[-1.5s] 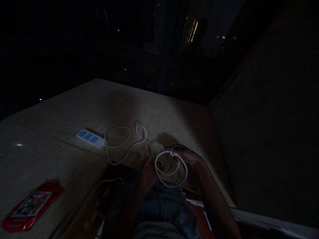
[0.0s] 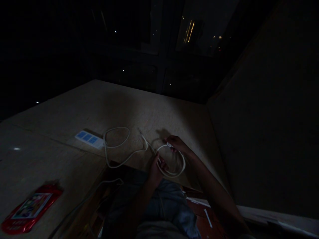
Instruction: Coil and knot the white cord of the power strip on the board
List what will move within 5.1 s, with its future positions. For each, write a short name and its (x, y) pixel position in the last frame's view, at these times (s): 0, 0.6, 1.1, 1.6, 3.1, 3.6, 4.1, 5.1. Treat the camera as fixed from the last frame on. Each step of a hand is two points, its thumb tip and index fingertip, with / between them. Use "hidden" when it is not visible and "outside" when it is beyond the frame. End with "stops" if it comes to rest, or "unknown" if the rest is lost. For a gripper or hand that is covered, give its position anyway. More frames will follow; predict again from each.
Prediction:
white power strip with cord: (158, 157) (153, 153) (150, 149) (157, 150) (158, 136) (167, 141) (172, 144) (169, 165)
left hand: (160, 151)/(161, 161) (151, 152)/(153, 165) (147, 148)/(153, 161) (163, 155)/(162, 155) (156, 137)/(161, 144) unknown
right hand: (163, 138)/(167, 144) (167, 148)/(167, 145) (176, 161)/(173, 157) (181, 153)/(179, 153) (182, 140)/(177, 138) (188, 143)/(184, 143) (189, 145)/(188, 150) (190, 149)/(184, 156)

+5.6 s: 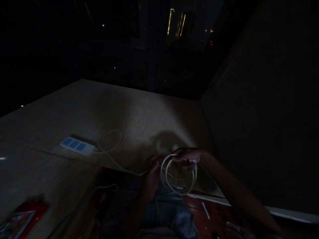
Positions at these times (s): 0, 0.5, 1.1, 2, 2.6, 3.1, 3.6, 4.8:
white power strip with cord: (162, 171) (177, 161) (182, 158) (184, 161) (187, 163) (161, 164) (162, 154) (150, 161)
left hand: (160, 163)/(159, 157) (155, 156)/(155, 157) (141, 155)/(146, 155) (135, 157)/(147, 165) (137, 170)/(138, 164) (147, 152)/(150, 150) (155, 166)/(155, 174) (150, 145)/(151, 150)
right hand: (174, 160)/(172, 167) (193, 142)/(194, 147) (198, 140)/(198, 145) (199, 142)/(200, 147) (199, 142)/(201, 148) (162, 162)/(167, 163) (162, 156)/(170, 154) (150, 153)/(148, 149)

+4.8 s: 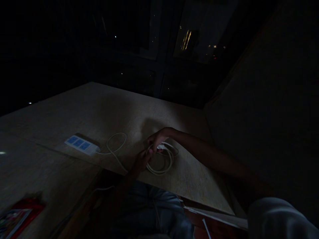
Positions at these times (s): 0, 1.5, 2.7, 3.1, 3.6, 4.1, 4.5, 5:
white power strip with cord: (152, 166) (153, 144) (155, 146) (167, 150) (169, 156) (168, 166) (161, 167) (170, 166)
left hand: (153, 150)/(153, 155) (146, 142)/(152, 144) (160, 152)/(160, 155) (166, 165)/(164, 162) (159, 172)/(166, 171) (163, 180)/(169, 181) (165, 184)/(161, 190) (146, 172)/(149, 163)
right hand: (153, 157)/(151, 153) (178, 153)/(174, 144) (180, 150)/(175, 150) (192, 147)/(187, 149) (196, 154)/(193, 155) (195, 161)/(194, 162) (189, 160)/(187, 161) (197, 160)/(197, 160)

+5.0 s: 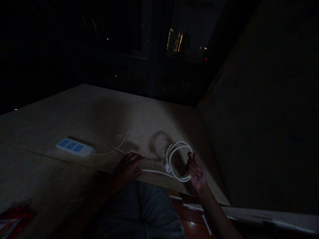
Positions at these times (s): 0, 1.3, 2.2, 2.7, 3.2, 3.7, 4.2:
white power strip with cord: (167, 163) (148, 163) (138, 156) (143, 157) (146, 154) (146, 167) (149, 166)
left hand: (143, 171)/(146, 162) (148, 158)/(147, 175) (136, 156)/(144, 170) (142, 156)/(150, 167) (148, 156)/(154, 158) (126, 155)/(140, 151) (151, 156)/(153, 163)
right hand: (193, 155)/(193, 155) (154, 150)/(155, 153) (159, 161)/(154, 162) (165, 161)/(164, 157) (167, 152)/(170, 158) (165, 152)/(166, 152) (151, 149)/(154, 152)

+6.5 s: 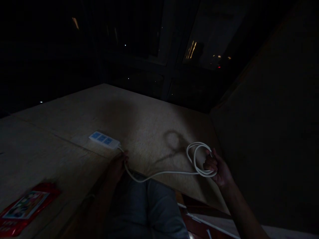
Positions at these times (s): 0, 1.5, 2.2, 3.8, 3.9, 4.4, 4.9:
white power strip with cord: (192, 163) (170, 158) (162, 144) (158, 146) (157, 147) (154, 151) (154, 154)
left hand: (128, 155)/(128, 152) (177, 145)/(174, 152) (161, 138)/(162, 147) (164, 148)/(168, 153) (166, 150)/(168, 155) (169, 162)/(167, 171) (150, 159)/(150, 158)
right hand: (212, 150)/(207, 153) (184, 139)/(184, 144) (183, 166)/(179, 156) (178, 152)/(179, 146) (179, 151)/(181, 146) (177, 151)/(181, 144) (177, 150)/(179, 143)

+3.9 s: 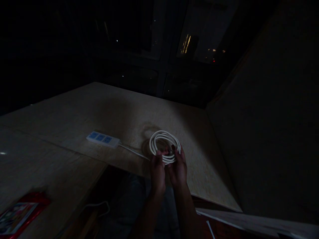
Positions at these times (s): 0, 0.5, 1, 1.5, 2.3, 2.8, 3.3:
white power strip with cord: (153, 147) (149, 151) (150, 154) (155, 165) (155, 163) (154, 159) (154, 159)
left hand: (162, 150)/(165, 154) (165, 161)/(163, 171) (146, 159)/(146, 159) (151, 154)/(157, 152) (158, 153)/(157, 160) (155, 153)/(155, 164) (156, 153)/(156, 164)
right hand: (175, 150)/(177, 144) (173, 150)/(177, 142) (173, 149)/(175, 141) (170, 152)/(166, 146) (166, 150)/(163, 148) (172, 154)/(169, 155) (174, 162)/(170, 156)

